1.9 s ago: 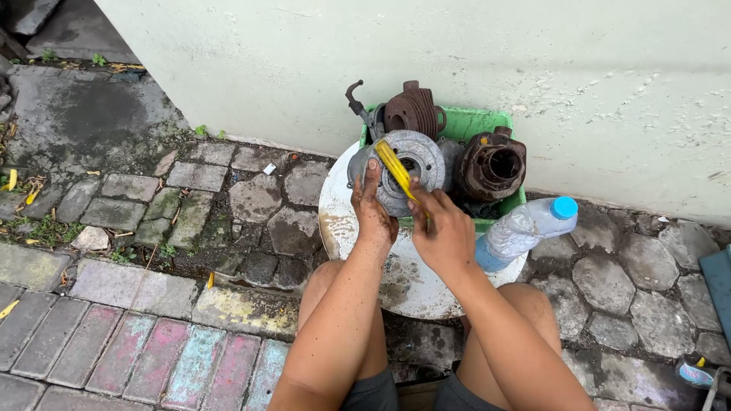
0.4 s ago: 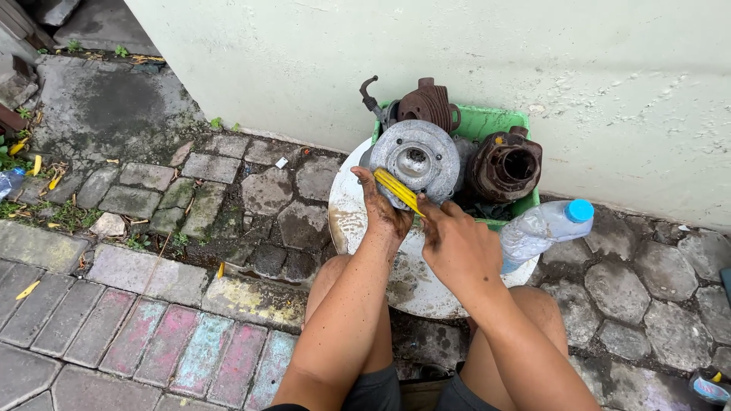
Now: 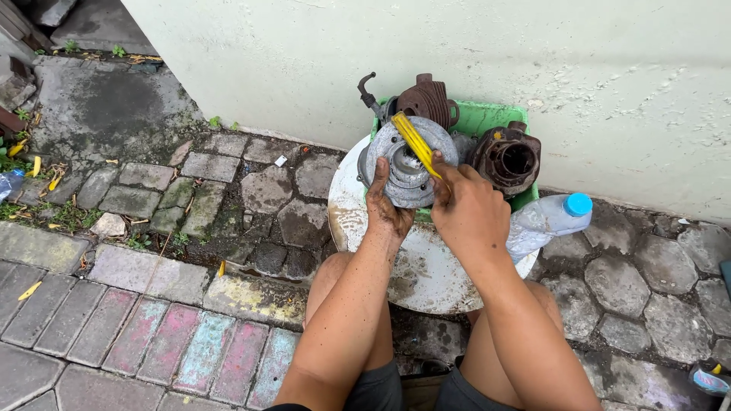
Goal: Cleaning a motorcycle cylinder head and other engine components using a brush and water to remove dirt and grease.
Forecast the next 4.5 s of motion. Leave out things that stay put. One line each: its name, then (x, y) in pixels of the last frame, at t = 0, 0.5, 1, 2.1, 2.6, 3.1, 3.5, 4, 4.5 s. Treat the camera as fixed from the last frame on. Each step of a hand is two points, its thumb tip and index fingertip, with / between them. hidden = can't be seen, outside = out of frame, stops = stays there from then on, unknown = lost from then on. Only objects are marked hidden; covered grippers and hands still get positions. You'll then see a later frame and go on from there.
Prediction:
round gray metal cylinder head: (409, 161) (355, 153) (375, 170) (393, 184) (409, 194) (410, 195) (414, 193) stops
yellow scrub brush: (423, 152) (430, 252) (420, 271) (413, 278) stops
crumpled plastic bottle with blue cap: (537, 226) (537, 226) (537, 226) (525, 175) (568, 133) (538, 122) (538, 114) (545, 102) (538, 119)
left hand: (381, 155)/(400, 149) (327, 159)/(344, 147) (347, 167)/(362, 162) (376, 180)/(379, 175) (395, 186)/(377, 191) (396, 186)/(384, 187) (400, 185)/(386, 189) (399, 184)/(378, 190) (404, 186)/(391, 187)
right hand: (445, 181)/(435, 166) (440, 270)/(439, 260) (442, 280)/(443, 272) (538, 208)/(563, 181) (623, 104)/(596, 96) (594, 80)/(576, 86) (597, 80)/(575, 75) (619, 68)/(585, 58) (597, 87)/(576, 88)

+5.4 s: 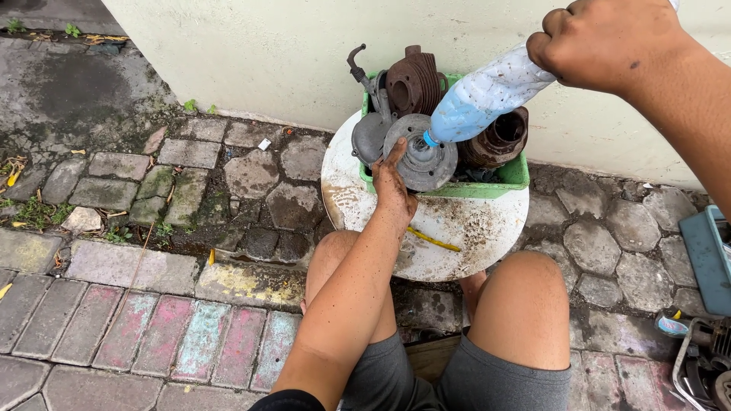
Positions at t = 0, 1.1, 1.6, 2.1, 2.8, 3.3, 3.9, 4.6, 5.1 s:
round gray metal cylinder head: (420, 152) (419, 153) (407, 152) (331, 146) (291, 145) (301, 142) (291, 145) stops
crumpled plastic bottle with blue cap: (528, 71) (534, 88) (556, 118) (485, 138) hidden hidden (432, 161) (408, 164) (400, 161)
left hand: (408, 142)/(391, 146) (403, 141)/(393, 151) (390, 142)/(380, 155) (306, 139)/(315, 136) (264, 140)/(274, 132) (273, 137)/(283, 132) (263, 140)/(279, 133) stops
right hand: (570, 45)/(567, 47) (580, 56)/(582, 55) (609, 97)/(604, 90) (519, 115)/(513, 121) unknown

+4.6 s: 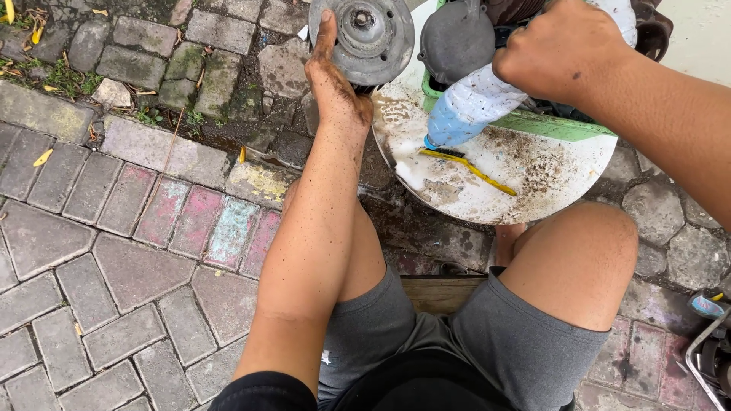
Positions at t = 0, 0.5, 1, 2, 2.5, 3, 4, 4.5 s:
round gray metal cylinder head: (362, 32) (359, 32) (358, 31) (350, 41) (363, 38) (387, 41) (338, 78) (341, 79)
crumpled plastic bottle with blue cap: (503, 82) (492, 77) (480, 80) (584, 114) (578, 144) (557, 145) (525, 142) (525, 142)
left hand: (327, 17)/(340, 10) (324, 17)/(338, 13) (322, 16)/(335, 11) (314, 29)/(325, 17) (336, 28)/(338, 23) (359, 29)/(360, 22) (313, 69)/(316, 58) (316, 72)/(316, 64)
right hand: (550, 66)/(540, 77) (534, 61)/(524, 73) (521, 65)/(514, 76) (572, 136)/(596, 137) (570, 152)/(610, 142) (561, 151)/(598, 135) (549, 165)/(548, 143) (472, 156)/(476, 141)

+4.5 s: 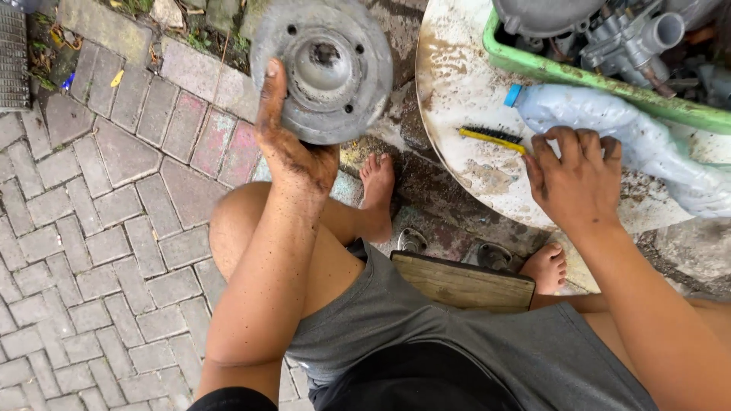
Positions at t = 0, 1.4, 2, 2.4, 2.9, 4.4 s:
round gray metal cylinder head: (322, 69) (458, 26) (340, 21) (309, 13) (293, 7) (419, 21)
yellow scrub brush: (523, 151) (628, 234) (406, 107) (546, 216) (394, 100) (627, 61)
left hand: (274, 68)/(295, 43) outside (274, 20)/outside (237, 14)/outside (222, 8)/outside (367, 5)/outside
right hand: (525, 161)/(537, 141) (606, 284)/(627, 263) (385, 164)/(398, 130) (503, 266)/(532, 228) (376, 146)/(388, 125) (636, 137)/(636, 82)

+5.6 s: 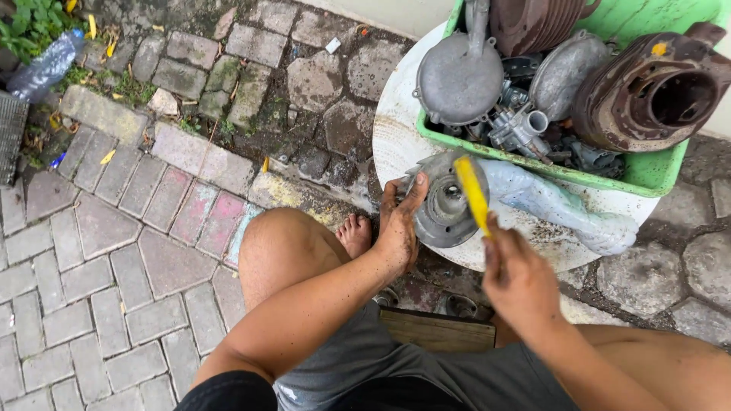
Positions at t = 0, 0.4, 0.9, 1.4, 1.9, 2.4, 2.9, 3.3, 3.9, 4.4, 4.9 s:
round gray metal cylinder head: (448, 200) (449, 203) (450, 201) (454, 195) (456, 192) (457, 193) (455, 195) (457, 196) (462, 206) (453, 188) (451, 192)
yellow scrub brush: (477, 205) (489, 208) (477, 202) (464, 232) (456, 229) (504, 216) (486, 224) (483, 239) (493, 245) (470, 238) (469, 221)
left hand: (419, 181)/(405, 187) (420, 178)/(400, 183) (414, 179)/(407, 188) (400, 180)/(396, 173) (406, 170)/(400, 175) (411, 173)/(416, 183) (424, 180)/(411, 174) (429, 183)/(415, 182) (446, 195)/(425, 189) (414, 171)/(419, 163) (411, 169)/(409, 183)
right hand: (490, 248)/(486, 228) (499, 258)/(489, 236) (497, 253)/(484, 228) (502, 270)/(482, 246) (503, 262)/(483, 243) (545, 238)/(531, 231) (529, 273)/(511, 241) (517, 279)/(502, 260) (536, 289)/(521, 264) (508, 270)/(496, 239) (497, 260)/(489, 241)

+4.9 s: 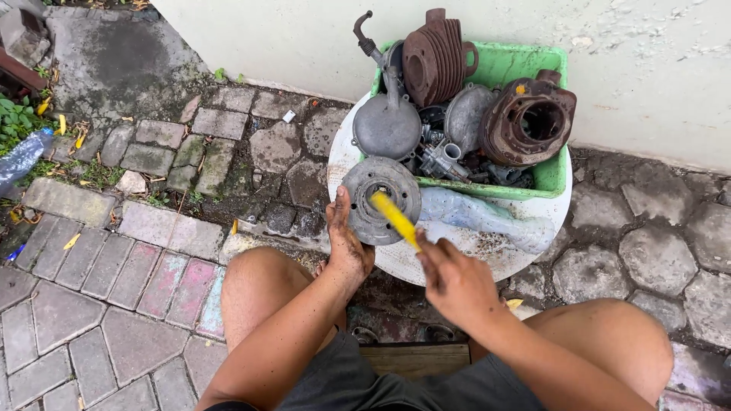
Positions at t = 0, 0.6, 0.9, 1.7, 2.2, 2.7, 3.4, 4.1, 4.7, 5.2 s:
round gray metal cylinder head: (380, 201) (391, 204) (411, 221) (366, 142) (337, 128) (341, 132) (369, 147) (392, 158) (370, 154) (359, 150)
yellow scrub brush: (401, 224) (458, 181) (498, 187) (408, 138) (361, 148) (339, 162) (363, 153) (397, 136) (362, 167) (365, 170)
left hand: (343, 186)/(348, 201) (326, 186)/(366, 170) (325, 168)/(406, 167) (305, 145)/(350, 125) (297, 137)/(307, 113) (300, 137)/(311, 119) (329, 144)/(352, 130) (359, 148)/(368, 129) (331, 146)/(363, 134) (313, 139)/(350, 132)
right hand: (429, 251)/(420, 238) (416, 208)/(430, 200) (429, 231)/(455, 207) (421, 170)/(415, 142) (367, 181)/(367, 166) (351, 196)/(352, 178) (391, 185)/(372, 177) (414, 163)/(404, 152) (388, 191)/(373, 180) (389, 192)/(374, 180)

